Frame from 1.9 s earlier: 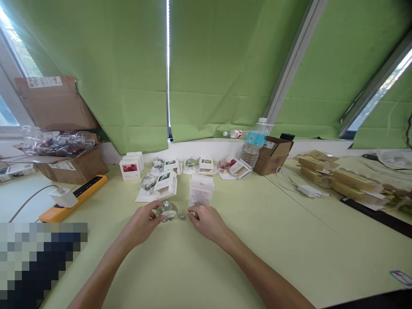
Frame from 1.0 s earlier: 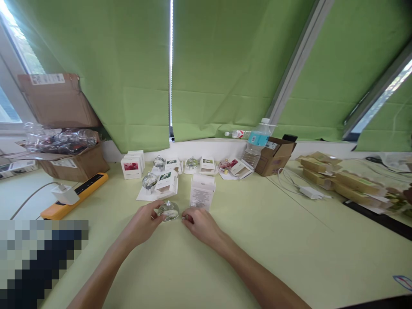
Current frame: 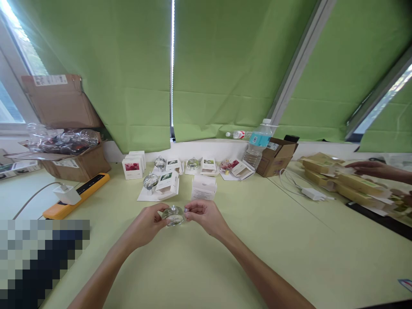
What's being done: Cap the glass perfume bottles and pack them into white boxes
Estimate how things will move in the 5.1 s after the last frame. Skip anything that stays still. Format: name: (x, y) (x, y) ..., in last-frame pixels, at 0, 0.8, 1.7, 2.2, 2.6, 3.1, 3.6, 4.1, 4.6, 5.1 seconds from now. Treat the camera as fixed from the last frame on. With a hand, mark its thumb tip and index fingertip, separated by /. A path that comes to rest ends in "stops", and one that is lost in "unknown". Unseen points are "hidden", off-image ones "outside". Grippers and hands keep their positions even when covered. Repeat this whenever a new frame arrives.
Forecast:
round glass perfume bottle: (174, 216) (182, 222) (181, 223) stops
left hand: (173, 218)/(173, 215) (179, 225)/(181, 221) stops
right hand: (186, 215)/(186, 210) (185, 215)/(180, 208) (185, 216)/(180, 214) (185, 214)/(179, 212) (186, 215)/(180, 214) (185, 215)/(182, 221) stops

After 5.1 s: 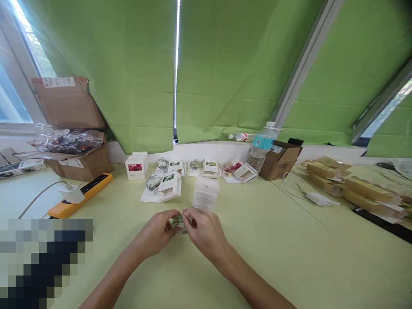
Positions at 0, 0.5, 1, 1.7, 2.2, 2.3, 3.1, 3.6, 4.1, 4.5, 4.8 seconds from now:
shiny perfume bottle cap: hidden hidden hidden (197, 210) (198, 212) (199, 212) (192, 203) (185, 211) stops
right hand: (188, 217)/(185, 222) (187, 218)/(185, 221) (190, 213)/(186, 214) (202, 213)/(198, 215) (202, 216)/(199, 218) (202, 215)/(199, 217) (196, 206)/(193, 199) (189, 215)/(183, 208) (189, 215)/(183, 212) stops

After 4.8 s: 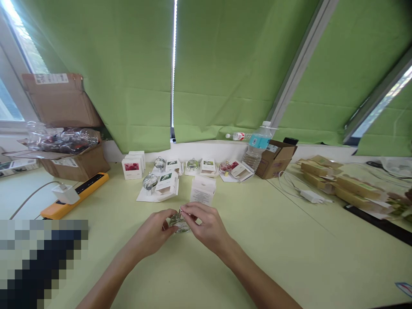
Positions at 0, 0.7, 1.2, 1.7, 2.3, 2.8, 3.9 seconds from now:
round glass perfume bottle: (180, 223) (180, 223) (178, 224) (179, 223) (181, 223) (180, 223) (186, 234)
shiny perfume bottle cap: (182, 211) (181, 212) (180, 212) (180, 212) (182, 211) (182, 211) (188, 222)
white perfume box: (203, 191) (203, 191) (203, 191) (203, 191) (203, 191) (200, 195) (187, 204)
left hand: (177, 226)/(180, 222) (176, 226)/(180, 223) (177, 226)/(181, 223) (178, 226)/(182, 222) (178, 225)/(180, 221) (177, 225)/(179, 222) (185, 236)/(186, 229)
right hand: (186, 214)/(180, 213) (185, 215)/(179, 216) (185, 215)/(179, 215) (185, 215)/(181, 214) (210, 191)/(222, 174) (203, 202)/(205, 193) (192, 214)/(189, 203)

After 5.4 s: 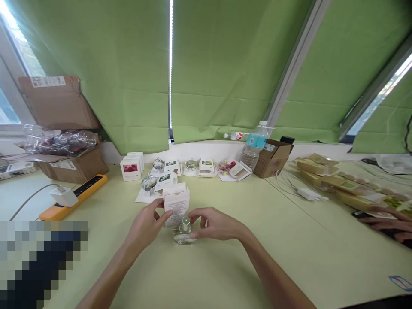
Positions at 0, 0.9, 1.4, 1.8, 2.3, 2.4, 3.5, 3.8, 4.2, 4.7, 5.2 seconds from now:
round glass perfume bottle: (185, 234) (184, 230) (188, 209) (184, 210) (182, 213) (182, 213) (183, 214) (182, 214) stops
shiny perfume bottle cap: (186, 222) (189, 221) (206, 205) (203, 211) (197, 214) (194, 215) (191, 214) (190, 215) (190, 215) (188, 218) hidden
white perfume box: (176, 204) (175, 202) (178, 205) (181, 209) (181, 210) stops
left hand: (171, 210)/(170, 205) (167, 210)/(166, 202) (169, 214)/(169, 205) (171, 217)/(173, 209) (172, 218)/(174, 210) (172, 218)/(175, 208) (182, 222)/(184, 212) (182, 222)/(184, 213) (182, 222)/(185, 212) (183, 223)/(185, 217) (183, 223)/(186, 212)
right hand: (192, 236)/(186, 224) (184, 239)/(187, 232) (194, 220)/(191, 206) (192, 219)/(188, 204) (190, 221)/(183, 205) (190, 220)/(184, 206) (189, 223)/(184, 209) (190, 222)/(184, 211) (191, 222)/(183, 211) (187, 227)/(181, 219) (185, 224)/(181, 219)

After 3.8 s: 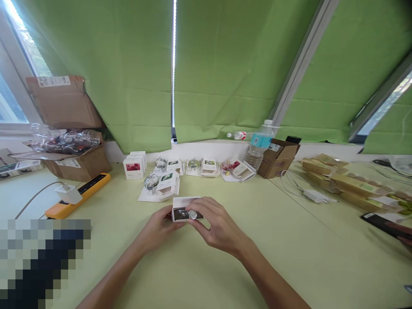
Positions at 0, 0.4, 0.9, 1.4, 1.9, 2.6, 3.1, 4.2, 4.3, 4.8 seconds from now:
round glass perfume bottle: (184, 214) (184, 214) (182, 216) (182, 216) (181, 213) (185, 211) (185, 210) (184, 205) (184, 204) hidden
shiny perfume bottle cap: (192, 215) (192, 215) (190, 218) hidden hidden (185, 210) (186, 208) (184, 204) (184, 204) hidden
left hand: (184, 222)/(187, 213) (185, 222)/(187, 212) (185, 223)/(187, 217) (186, 223)/(188, 212) (185, 222)/(188, 211) (182, 221)/(187, 209) (177, 212)/(180, 201) (174, 203)/(179, 200) stops
right hand: (192, 222)/(186, 211) (193, 222)/(185, 211) (189, 227)/(183, 218) (187, 224)/(183, 219) (189, 223)/(185, 216) (198, 202)/(197, 195) (196, 204)/(191, 201) (197, 213)/(189, 199) (197, 206)/(189, 198) (195, 201)/(189, 199)

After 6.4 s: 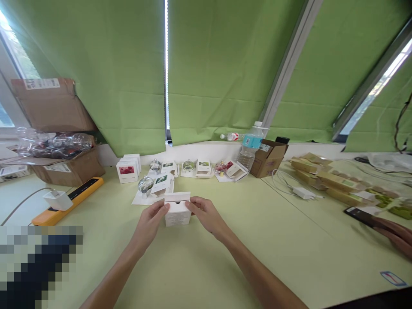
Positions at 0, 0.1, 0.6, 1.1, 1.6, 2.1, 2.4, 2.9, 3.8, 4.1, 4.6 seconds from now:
left hand: (170, 204)/(173, 199) (170, 204)/(173, 199) (171, 205)/(175, 202) (170, 207)/(173, 200) (173, 211)/(174, 200) (173, 211)/(168, 193) (172, 215)/(171, 200) (170, 216)/(174, 209) (167, 215)/(172, 213) (166, 214)/(168, 213) (168, 214)/(172, 207)
right hand: (188, 202)/(181, 203) (188, 202)/(181, 202) (187, 203)/(181, 204) (188, 201)/(181, 203) (188, 201)/(182, 207) (187, 203)/(183, 200) (188, 204)/(188, 192) (187, 206)/(184, 205) (187, 208)/(183, 201) stops

